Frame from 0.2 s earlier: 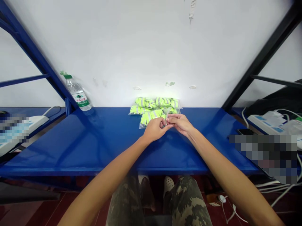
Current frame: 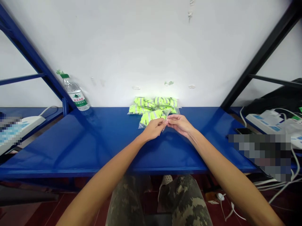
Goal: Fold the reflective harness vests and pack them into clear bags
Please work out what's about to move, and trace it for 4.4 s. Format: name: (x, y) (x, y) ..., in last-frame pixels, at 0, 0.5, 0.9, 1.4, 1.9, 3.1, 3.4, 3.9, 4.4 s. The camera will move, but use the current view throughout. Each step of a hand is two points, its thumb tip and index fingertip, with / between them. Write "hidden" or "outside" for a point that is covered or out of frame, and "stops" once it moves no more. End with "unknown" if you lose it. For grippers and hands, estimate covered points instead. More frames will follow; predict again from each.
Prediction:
neon reflective harness vest: (151, 117) (147, 118) (153, 122) (163, 115) (177, 135) stops
clear plastic bag: (152, 119) (150, 120) (152, 123) (121, 120) (122, 136) stops
neon reflective harness vest: (167, 109) (167, 109) (167, 109) (166, 109) (166, 108) (166, 109) (170, 112) (173, 112) (183, 107)
clear plastic bag: (168, 110) (168, 110) (168, 110) (168, 109) (167, 108) (168, 109) (171, 111) (170, 111) (140, 106)
left hand: (168, 122)/(164, 129) (161, 116)/(159, 124) (145, 111)/(142, 117) (106, 116)/(105, 121) (144, 114)/(141, 107) (173, 116)/(169, 120) (169, 116)/(166, 120) (181, 117)/(180, 121) (120, 100)/(125, 105)
right hand: (167, 121)/(168, 118) (165, 121)/(166, 115) (160, 124)/(160, 127) (189, 113)/(189, 114) (176, 102)/(179, 103) (169, 119)/(171, 120) (179, 117)/(179, 119) (176, 118)/(181, 120) (198, 107)/(196, 108)

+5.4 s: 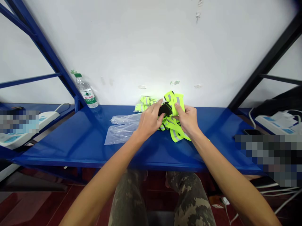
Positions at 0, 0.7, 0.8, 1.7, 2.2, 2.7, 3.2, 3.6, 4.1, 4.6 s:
neon reflective harness vest: (176, 130) (176, 130) (176, 130) (184, 122) (180, 128) (182, 129) (181, 122) (190, 129) stops
neon reflective harness vest: (172, 105) (157, 114) (155, 112) (146, 118) stops
neon reflective harness vest: (175, 103) (175, 103) (175, 103) (175, 103) (175, 103) (175, 103) (175, 103) (174, 105) (177, 107) (181, 109)
left hand: (163, 114)/(163, 102) (147, 120)/(148, 109) (144, 121)/(144, 109) (173, 121)/(176, 110) (178, 126)/(175, 105) (174, 123)/(174, 106) (174, 119)/(172, 107) (180, 110)/(179, 107) (184, 101)/(177, 110) (182, 104)/(179, 111)
right hand: (175, 103)/(172, 110) (156, 109)/(157, 112) (162, 103)/(161, 105) (187, 114)/(186, 110) (183, 121)/(179, 122) (177, 126)/(177, 120) (195, 118)/(186, 113) (180, 104)/(184, 103) (176, 106)/(180, 101) (178, 112)/(182, 106)

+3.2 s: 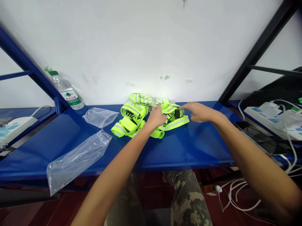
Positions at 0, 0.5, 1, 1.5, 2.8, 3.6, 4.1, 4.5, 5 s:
neon reflective harness vest: (170, 121) (178, 130) stops
neon reflective harness vest: (163, 102) (163, 103) (162, 107) (164, 108) (184, 96) (175, 102) (172, 108) stops
clear plastic bag: (165, 102) (165, 102) (163, 104) (166, 106) (100, 111) (111, 115) stops
left hand: (165, 118)/(162, 104) (170, 108)/(169, 104) (173, 98)/(167, 108) (171, 102)/(169, 109) (80, 101)/(67, 100) (159, 114)/(149, 100) (163, 96)/(159, 92) (162, 102)/(164, 88) (166, 112)/(166, 91)
right hand: (186, 115)/(177, 110) (171, 101)/(175, 99) (165, 104)/(169, 98) (168, 110)/(172, 104) (201, 92)/(199, 92) (193, 87)/(190, 94) (180, 104)/(184, 84) (178, 114)/(175, 107) (176, 105)/(179, 97)

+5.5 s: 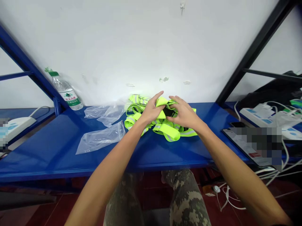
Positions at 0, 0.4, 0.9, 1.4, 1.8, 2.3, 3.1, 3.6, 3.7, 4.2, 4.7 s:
neon reflective harness vest: (166, 109) (167, 108) (167, 111) (167, 112) (167, 111) (167, 111) (166, 111) (167, 112) (168, 112) (170, 111) (175, 114)
left hand: (164, 106)/(165, 91) (165, 109)/(167, 94) (162, 111)/(164, 98) (160, 114)/(161, 100) (162, 110)/(162, 99) (161, 111)/(164, 101) (163, 109)/(160, 101) (161, 114)/(163, 101) (160, 114)/(163, 102) (157, 116)/(160, 103) (162, 118)/(166, 103)
right hand: (167, 117)/(167, 110) (169, 116)/(170, 113) (169, 116)/(169, 112) (168, 118)/(168, 114) (169, 117)/(169, 113) (169, 116)/(170, 114) (170, 118)/(168, 115) (170, 120)/(170, 115) (170, 122)/(170, 115) (175, 119)/(174, 118) (182, 120)/(179, 118)

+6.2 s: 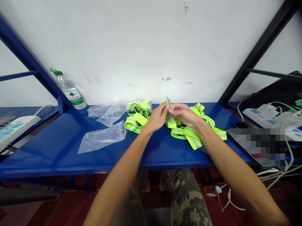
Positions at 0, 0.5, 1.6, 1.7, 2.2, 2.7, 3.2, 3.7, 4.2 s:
neon reflective harness vest: (168, 111) (168, 111) (176, 106) (174, 109) (179, 108) (172, 113) (169, 115) (167, 119) (165, 125)
clear plastic bag: (168, 108) (169, 108) (179, 106) (175, 109) (115, 115) stops
left hand: (169, 107)/(168, 113) (169, 106)/(166, 113) (160, 91)/(163, 101) (153, 91)/(154, 105) (126, 102)/(112, 92) (164, 111)/(166, 99) (169, 105)/(157, 98) (163, 112)/(162, 97) (166, 107)/(160, 101)
right hand: (169, 111)/(173, 112) (173, 109)/(177, 110) (188, 108)/(185, 109) (188, 108)/(184, 111) (192, 94)/(191, 98) (184, 103)/(187, 97) (178, 107)/(178, 108) (175, 113)/(173, 107) (172, 115)/(170, 114)

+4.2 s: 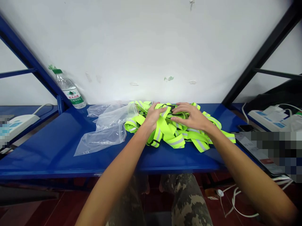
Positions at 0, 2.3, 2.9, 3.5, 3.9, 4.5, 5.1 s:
neon reflective harness vest: (168, 127) (172, 138) stops
neon reflective harness vest: (143, 106) hidden (145, 100) (163, 107) (163, 106) (170, 109) (173, 101)
clear plastic bag: (143, 105) hidden (146, 97) (165, 105) (164, 104) (172, 107) (167, 102)
left hand: (168, 108)/(162, 101) (166, 108)/(169, 105) (156, 106)/(154, 101) (166, 105)/(164, 111) (170, 107)/(167, 115) (170, 107)/(166, 115) (157, 97)/(157, 100)

